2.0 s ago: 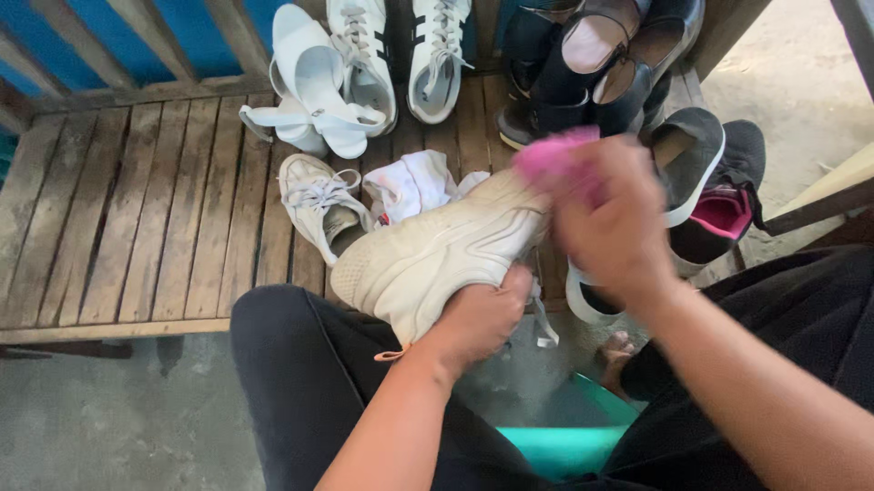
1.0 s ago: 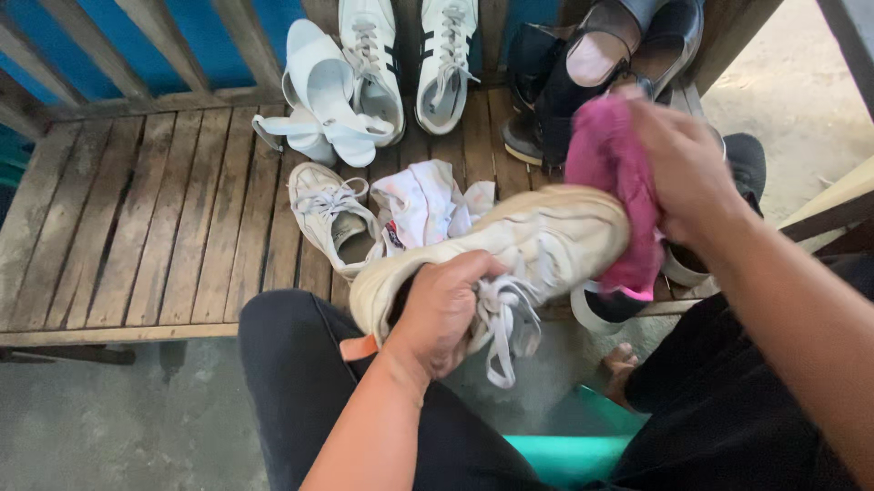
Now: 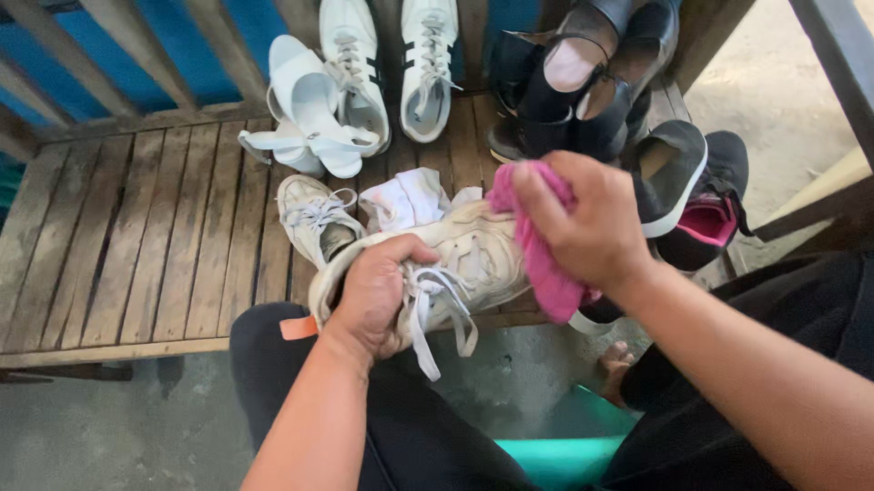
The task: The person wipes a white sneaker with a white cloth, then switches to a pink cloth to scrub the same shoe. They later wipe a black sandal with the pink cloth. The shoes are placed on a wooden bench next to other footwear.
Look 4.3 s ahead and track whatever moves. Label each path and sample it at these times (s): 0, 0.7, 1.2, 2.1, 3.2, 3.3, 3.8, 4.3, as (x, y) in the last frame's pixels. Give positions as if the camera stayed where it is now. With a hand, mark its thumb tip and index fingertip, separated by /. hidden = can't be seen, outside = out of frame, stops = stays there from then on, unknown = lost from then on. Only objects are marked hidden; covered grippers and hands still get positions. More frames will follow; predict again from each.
off-white sneaker with orange heel tab: (444, 266) (450, 278) (439, 268) (449, 293) (485, 266) (489, 261) (475, 245) (484, 261)
pink cloth: (539, 245) (557, 240) (545, 259) (553, 276) (532, 196) (540, 188) (527, 211) (536, 230)
left hand: (426, 250)/(446, 258) (443, 261)/(456, 263) (429, 251)/(447, 256) (439, 269)/(448, 277) (451, 231)/(488, 215) (450, 231)/(489, 211) (419, 235)/(449, 213) (427, 242)/(454, 221)
right hand: (515, 177)/(529, 191) (519, 161)/(521, 190) (523, 193)/(528, 196) (520, 185)/(513, 208) (519, 190)/(516, 165) (534, 168)/(532, 151) (514, 182)/(521, 143) (508, 170)/(508, 139)

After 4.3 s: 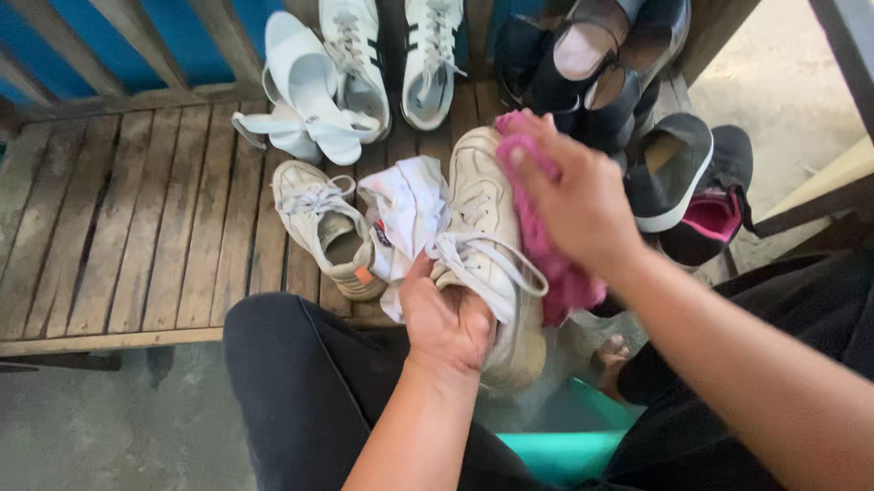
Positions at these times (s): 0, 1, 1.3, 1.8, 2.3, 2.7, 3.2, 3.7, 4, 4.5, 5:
off-white sneaker with orange heel tab: (489, 256) (460, 209) (471, 236) (481, 274) (485, 267) (531, 265) (529, 262) (511, 266) (491, 262) (484, 295) (486, 300)
pink cloth: (544, 225) (542, 202) (516, 244) (513, 240) (493, 199) (560, 163) (559, 166) (532, 225) (514, 235) stops
left hand: (431, 235)/(459, 214) (503, 259)/(500, 196) (445, 219)/(483, 197) (480, 256)/(502, 230) (435, 219)/(495, 215) (467, 205)/(532, 210) (459, 211)/(529, 208) (459, 222)/(517, 215) (440, 226)/(493, 221) (438, 252)/(480, 256) (436, 261)/(481, 262)
right hand: (517, 163)/(517, 131) (545, 220)/(544, 183) (499, 273)/(511, 209) (503, 280)/(525, 211) (484, 234)/(500, 178) (545, 148)/(562, 118) (545, 174)/(568, 135) (530, 241)/(552, 195) (505, 263)/(527, 213) (507, 270)/(521, 234) (507, 270)/(523, 231)

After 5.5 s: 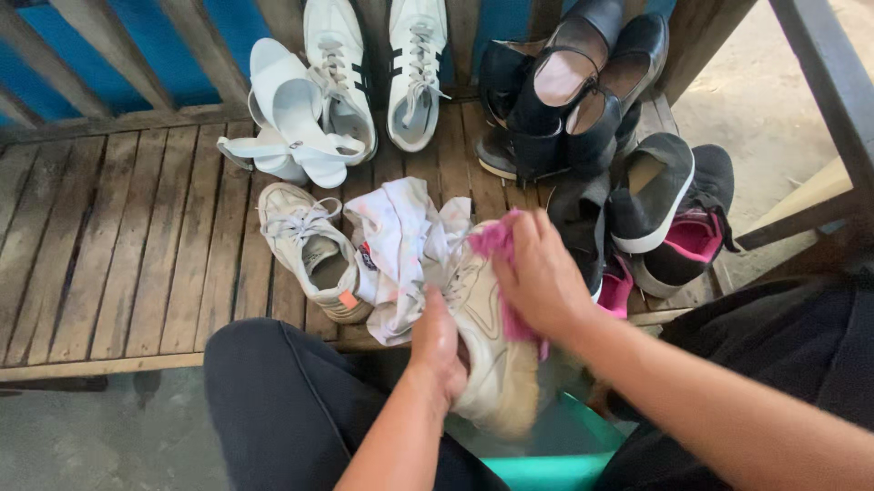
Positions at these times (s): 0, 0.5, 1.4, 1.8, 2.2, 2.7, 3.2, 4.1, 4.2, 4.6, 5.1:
off-white sneaker with orange heel tab: (489, 327) (501, 322) (490, 315) (473, 277) (472, 268) (490, 311) (481, 260) (450, 254) (457, 244) (450, 237) (442, 268)
pink cloth: (503, 259) (524, 253) (498, 281) (479, 337) (484, 312) (509, 275) (540, 339) (538, 265) (540, 286) (547, 258) (513, 278)
left hand: (433, 283)/(476, 283) (435, 277)/(483, 275) (432, 269)/(483, 269) (414, 265)/(465, 258) (421, 259)/(472, 258) (437, 268)/(487, 265) (499, 255)/(530, 264) (447, 258)/(492, 247) (436, 252)/(486, 238) (444, 248)/(487, 234) (442, 278)/(470, 264)
right hand: (501, 270)/(515, 238) (522, 251)/(539, 222) (489, 272)/(495, 239) (474, 344)/(484, 308) (486, 332)/(495, 293) (509, 303)/(521, 266) (519, 294)/(526, 262) (530, 264)/(551, 229) (534, 308)/(550, 270) (539, 279)/(552, 243) (518, 304)/(516, 266)

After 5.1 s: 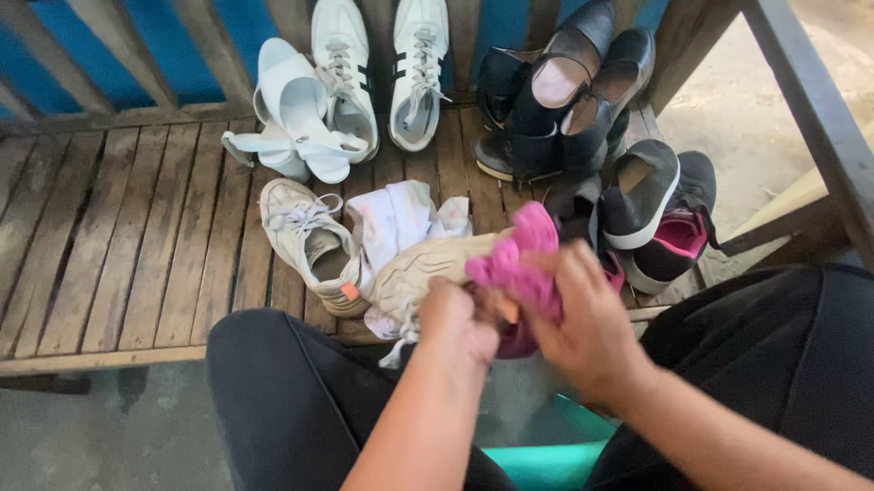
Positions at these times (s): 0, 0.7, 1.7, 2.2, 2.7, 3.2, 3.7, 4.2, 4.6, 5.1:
off-white sneaker with orange heel tab: (444, 266) (506, 253) (458, 307) (521, 266) (495, 286) (492, 299) (494, 303) (495, 315) (476, 296) (456, 276)
pink cloth: (519, 266) (588, 234) (558, 282) (558, 259) (506, 257) (504, 270) (511, 260) (521, 253) (499, 263) (491, 268)
left hand: (443, 276)/(471, 263) (513, 255)/(522, 243) (520, 248)/(535, 266) (505, 242)/(521, 258) (470, 228)/(493, 238) (467, 233)/(504, 258) (466, 232)/(507, 254) (462, 233)/(506, 252) (455, 234)/(497, 249) (440, 230)/(480, 246)
right hand: (523, 291)/(523, 255) (581, 249)/(599, 224) (532, 234)/(550, 212) (535, 219)/(550, 192) (505, 248)/(510, 219) (506, 276)/(512, 247) (512, 301)/(510, 258) (509, 303)/(504, 254) (489, 284)/(500, 246) (482, 276)/(485, 240)

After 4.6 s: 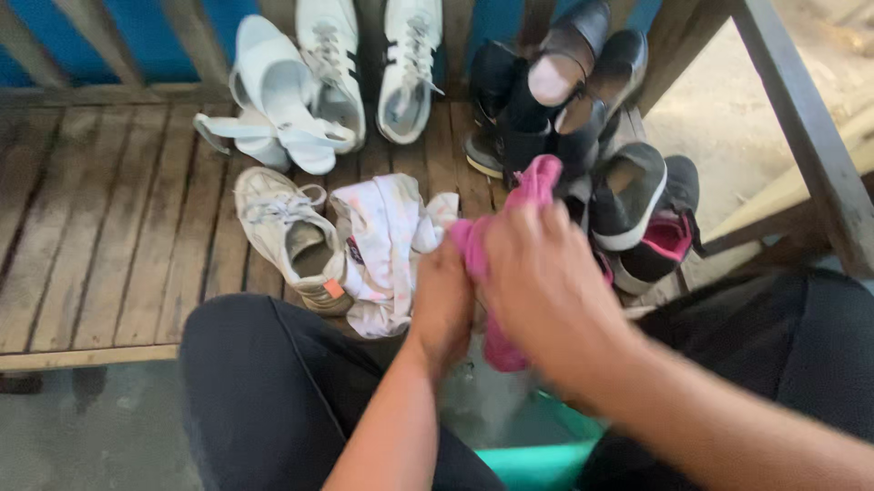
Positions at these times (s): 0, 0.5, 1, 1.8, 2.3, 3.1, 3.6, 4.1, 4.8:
off-white sneaker with orange heel tab: (471, 287) (449, 266) (431, 248) (423, 269) (419, 270) (436, 265) (463, 274) (500, 288) (469, 335)
pink cloth: (498, 252) (489, 258) (468, 234) (504, 309) (501, 307) (495, 320) (477, 218) (499, 226) (516, 259)
left hand: (452, 223)/(494, 239) (436, 219)/(476, 235) (398, 253)/(429, 235) (364, 266)/(382, 248) (359, 271)/(372, 248) (371, 261)/(393, 241) (450, 214)/(489, 205) (458, 223)/(487, 261) (447, 257)/(447, 317)
right hand: (488, 273)/(500, 235) (482, 266)/(485, 229) (490, 286)/(483, 245) (510, 321)/(503, 289) (509, 316)/(505, 285) (503, 318)/(510, 292) (465, 229)/(479, 199) (504, 201)/(494, 186) (499, 225)/(507, 229)

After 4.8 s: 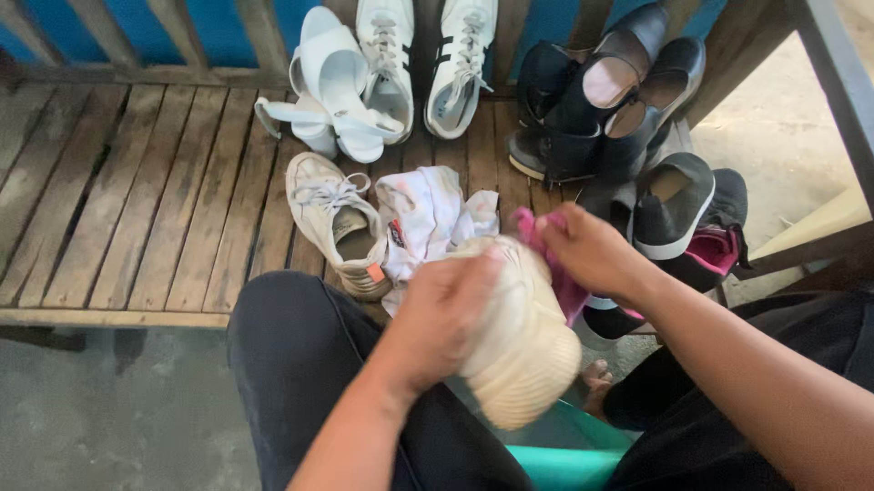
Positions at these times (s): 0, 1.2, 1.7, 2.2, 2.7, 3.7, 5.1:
off-white sneaker with orange heel tab: (512, 327) (457, 243) (488, 243) (479, 269) (478, 249) (474, 257) (482, 253)
pink cloth: (557, 259) (578, 283) hidden hidden hidden hidden hidden
stained white cloth: (430, 218) (605, 191) (604, 275) (571, 302) (564, 258) (554, 264) (605, 203)
left hand: (496, 249)/(491, 308) (494, 286)/(466, 276) (504, 348)/(496, 322) (530, 301)/(493, 307) (484, 258)/(494, 246) (491, 229)/(530, 224) (504, 225)/(544, 237)
right hand: (539, 226)/(546, 231) (607, 182)/(596, 200) (518, 231)/(531, 202) (507, 247)/(520, 242) (520, 268)/(529, 256) (533, 214)/(528, 188) (561, 146)/(586, 120)

